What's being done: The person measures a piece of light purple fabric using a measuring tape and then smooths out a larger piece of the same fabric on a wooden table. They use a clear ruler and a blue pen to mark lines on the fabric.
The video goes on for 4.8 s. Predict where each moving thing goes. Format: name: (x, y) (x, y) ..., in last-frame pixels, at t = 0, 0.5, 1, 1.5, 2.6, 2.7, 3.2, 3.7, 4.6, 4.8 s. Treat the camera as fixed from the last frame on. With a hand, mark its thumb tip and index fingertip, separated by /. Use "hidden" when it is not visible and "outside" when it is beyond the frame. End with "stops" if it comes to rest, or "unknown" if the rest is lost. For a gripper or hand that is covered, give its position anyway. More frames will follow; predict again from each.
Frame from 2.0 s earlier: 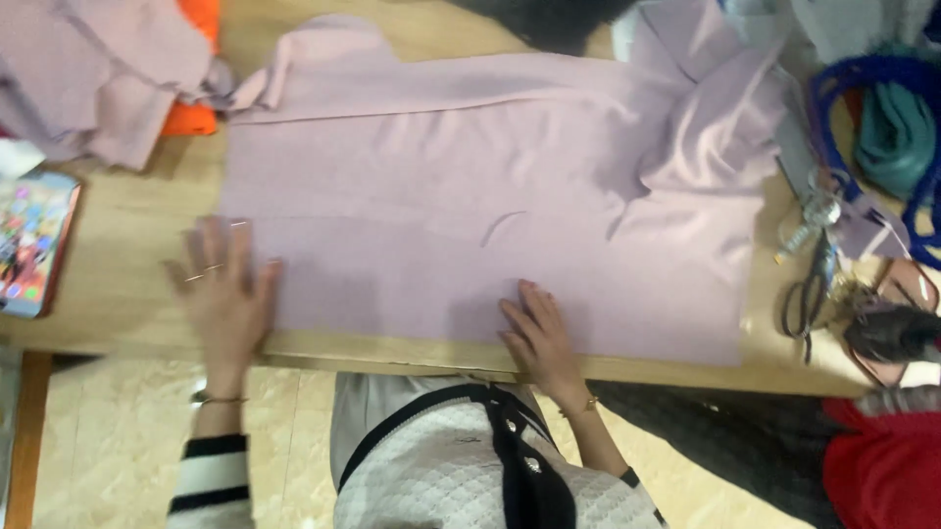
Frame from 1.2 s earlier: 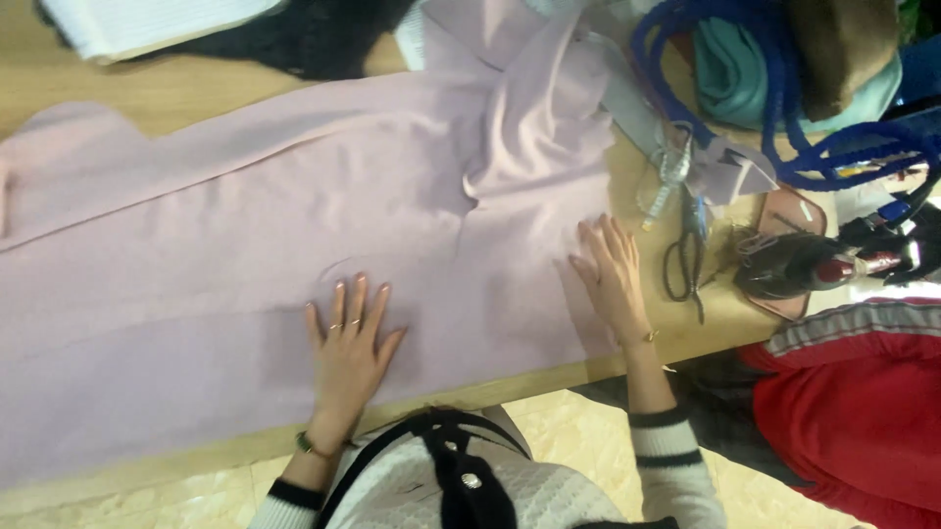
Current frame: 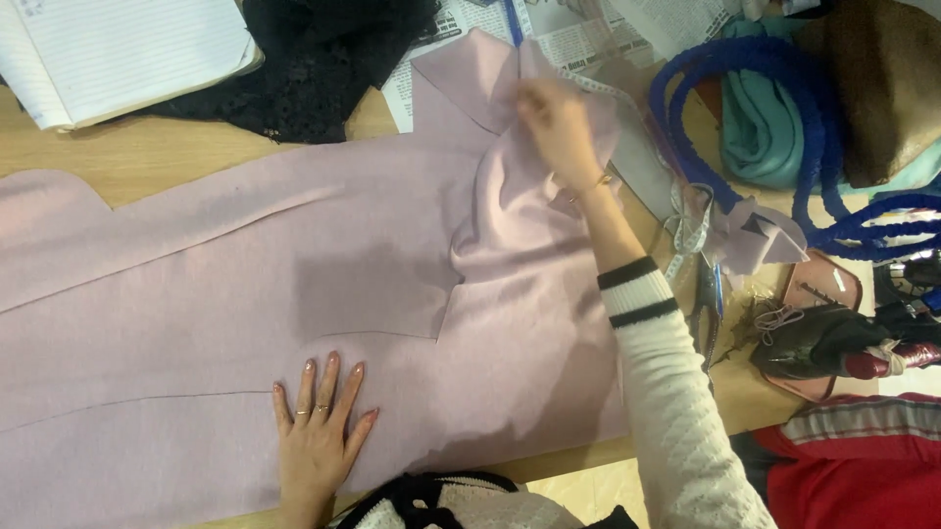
clear triangular ruler: hidden hidden hidden hidden (611, 73) (604, 67) (612, 53) outside (759, 161) (689, 239)
white measuring tape: (679, 220) (609, 71) (657, 232) stops
left hand: (375, 414)/(359, 367) (373, 412)/(357, 366) (375, 414)/(358, 367) (374, 416)/(357, 371) (379, 418)/(361, 376) (376, 422)/(359, 380) (376, 422)/(358, 379) (378, 415)/(360, 372) (380, 418)/(366, 379) (391, 433)/(360, 385)
right hand: (526, 103)/(516, 90) (600, 70)/(592, 66) (594, 139)/(573, 91) (585, 149)/(565, 102) (595, 116)/(579, 101) (597, 113)/(586, 97) (620, 90)/(635, 65) outside (782, 230)/(772, 213) (694, 338)/(689, 321)

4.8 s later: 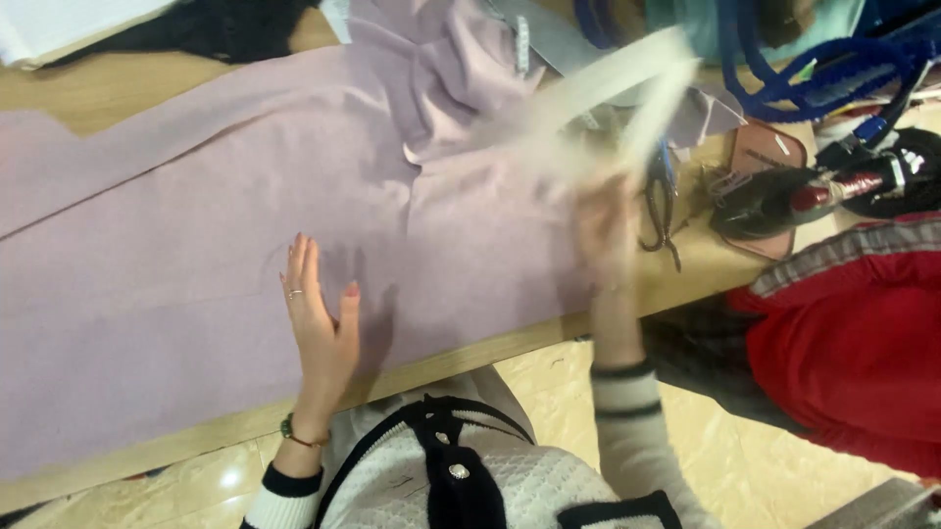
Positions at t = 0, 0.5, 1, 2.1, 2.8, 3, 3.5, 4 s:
clear triangular ruler: (617, 106) (499, 245) (513, 253) (526, 257) (526, 257) (526, 257) (524, 258) (565, 267)
blue pen: (665, 159) (665, 159) (664, 156) hidden (708, 217) (666, 273) (619, 277) (670, 250)
left hand: (357, 288)/(320, 245) (457, 324)/(437, 275) (471, 330)/(485, 305) (474, 340)/(489, 317) (466, 324)/(473, 288) (465, 321)/(473, 285) (481, 329)/(456, 306) (503, 268)/(494, 260)
right hand: (633, 188)/(627, 175) (647, 223)/(647, 226) (675, 169)/(669, 176) (672, 172)/(668, 172) (676, 225)/(691, 222) (670, 271)/(661, 263) (609, 277)/(599, 273) (644, 245)/(659, 263)

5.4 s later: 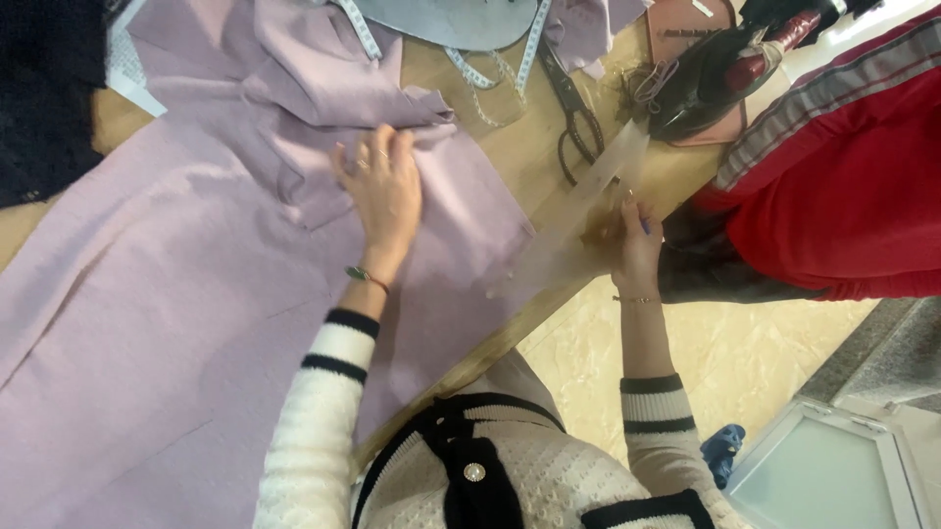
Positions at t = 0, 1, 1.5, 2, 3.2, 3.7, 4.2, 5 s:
clear triangular ruler: (581, 220) (505, 263) (479, 284) (468, 277) (476, 269) (470, 258) (472, 256) (466, 273)
blue pen: (641, 216) (574, 231) (544, 258) (590, 249) (598, 277) (543, 207) (519, 179) (539, 232)
large light purple fabric: (206, 264) (212, 275) (209, 333) stops
left hand: (411, 157)/(411, 142) (434, 217)/(432, 174) (431, 363)/(413, 322) (467, 368)/(427, 317) (488, 350)/(438, 308) (514, 277)/(488, 241) (528, 279)/(492, 219) (482, 299)/(472, 229)
right hand: (624, 191)/(626, 205) (554, 219)/(565, 240) (522, 247)/(537, 259) (555, 248)/(572, 257) (584, 275)/(584, 278) (541, 200)/(527, 196) (511, 172)/(499, 177) (537, 230)/(513, 227)

